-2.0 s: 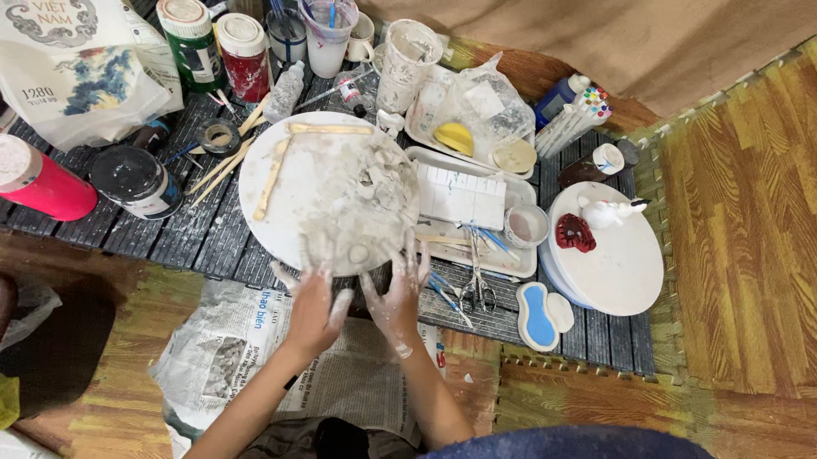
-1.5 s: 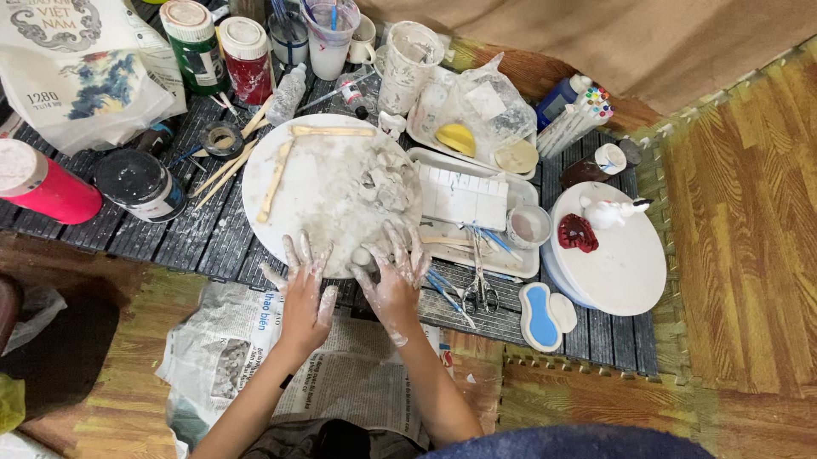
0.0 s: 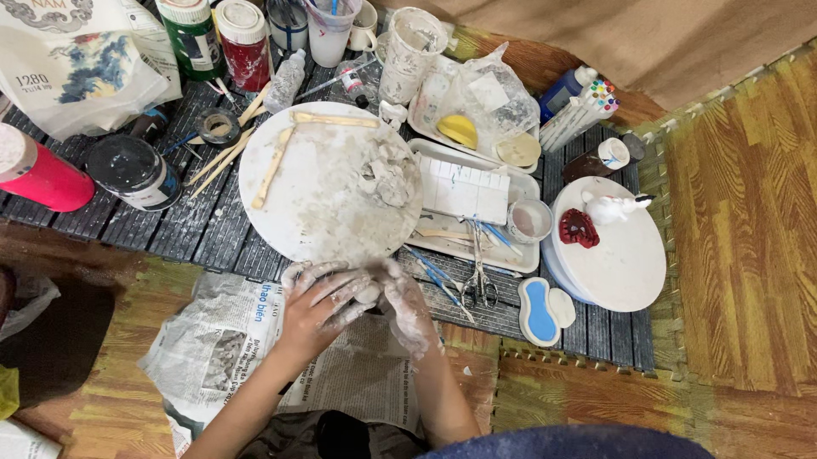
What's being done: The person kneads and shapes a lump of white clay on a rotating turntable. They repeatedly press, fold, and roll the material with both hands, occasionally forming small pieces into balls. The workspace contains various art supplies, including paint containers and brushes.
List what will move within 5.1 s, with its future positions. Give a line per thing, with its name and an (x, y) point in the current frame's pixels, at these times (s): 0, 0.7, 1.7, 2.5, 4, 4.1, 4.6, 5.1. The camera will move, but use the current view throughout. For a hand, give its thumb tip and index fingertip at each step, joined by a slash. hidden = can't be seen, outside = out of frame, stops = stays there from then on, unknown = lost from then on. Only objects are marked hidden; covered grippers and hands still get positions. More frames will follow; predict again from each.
left hand: (365, 307)/(363, 283) (364, 307)/(349, 275) (355, 305)/(354, 277) (356, 307)/(327, 267) (364, 328)/(329, 273) (361, 319)/(336, 264) (360, 319)/(344, 263) (361, 315)/(351, 268)

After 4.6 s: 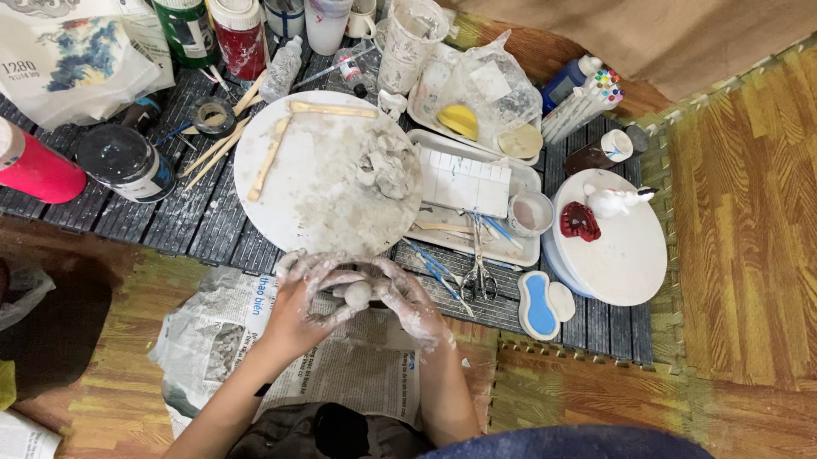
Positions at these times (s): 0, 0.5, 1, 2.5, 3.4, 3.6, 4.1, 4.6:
small clay ball: (357, 293) (356, 290) (347, 289) (352, 286) (351, 281) (355, 280) (354, 277) (352, 273)
left hand: (355, 312)/(338, 255) (356, 309)/(346, 261) (363, 297)/(338, 260) (364, 317)/(348, 266) (360, 293)/(325, 263) (364, 303)/(339, 255) (363, 301)/(332, 253) (365, 288)/(311, 258)
right hand: (379, 290)/(357, 261) (368, 294)/(356, 262) (355, 298)/(361, 259) (364, 289)/(367, 256) (354, 292)/(365, 250) (358, 296)/(366, 253) (354, 297)/(364, 249) (357, 289)/(366, 245)

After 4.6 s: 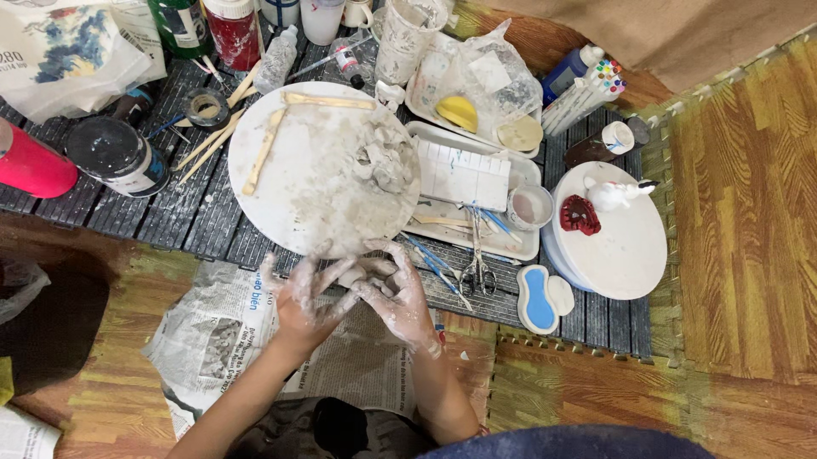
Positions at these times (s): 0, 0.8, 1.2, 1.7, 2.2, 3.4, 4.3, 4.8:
small clay ball: (351, 274) (345, 269) (347, 271) (293, 204) (275, 166) stops
rough lump of white clay: (386, 161) (386, 161) (386, 161) (386, 161) (382, 158) (383, 179) (365, 199) (368, 192)
left hand: (365, 286)/(310, 257) (355, 285)/(314, 228) (354, 288)/(320, 235) (300, 217)/(283, 170) (302, 207)/(273, 154) (353, 234)/(347, 209) (280, 207)/(285, 190) (275, 212)/(287, 186)
right hand: (356, 287)/(366, 243) (366, 274)/(362, 251) (374, 270)/(364, 252) (392, 245)/(393, 225) (384, 174)/(390, 145) (416, 199)/(419, 168) (381, 213)/(384, 184) (402, 205)/(419, 170)

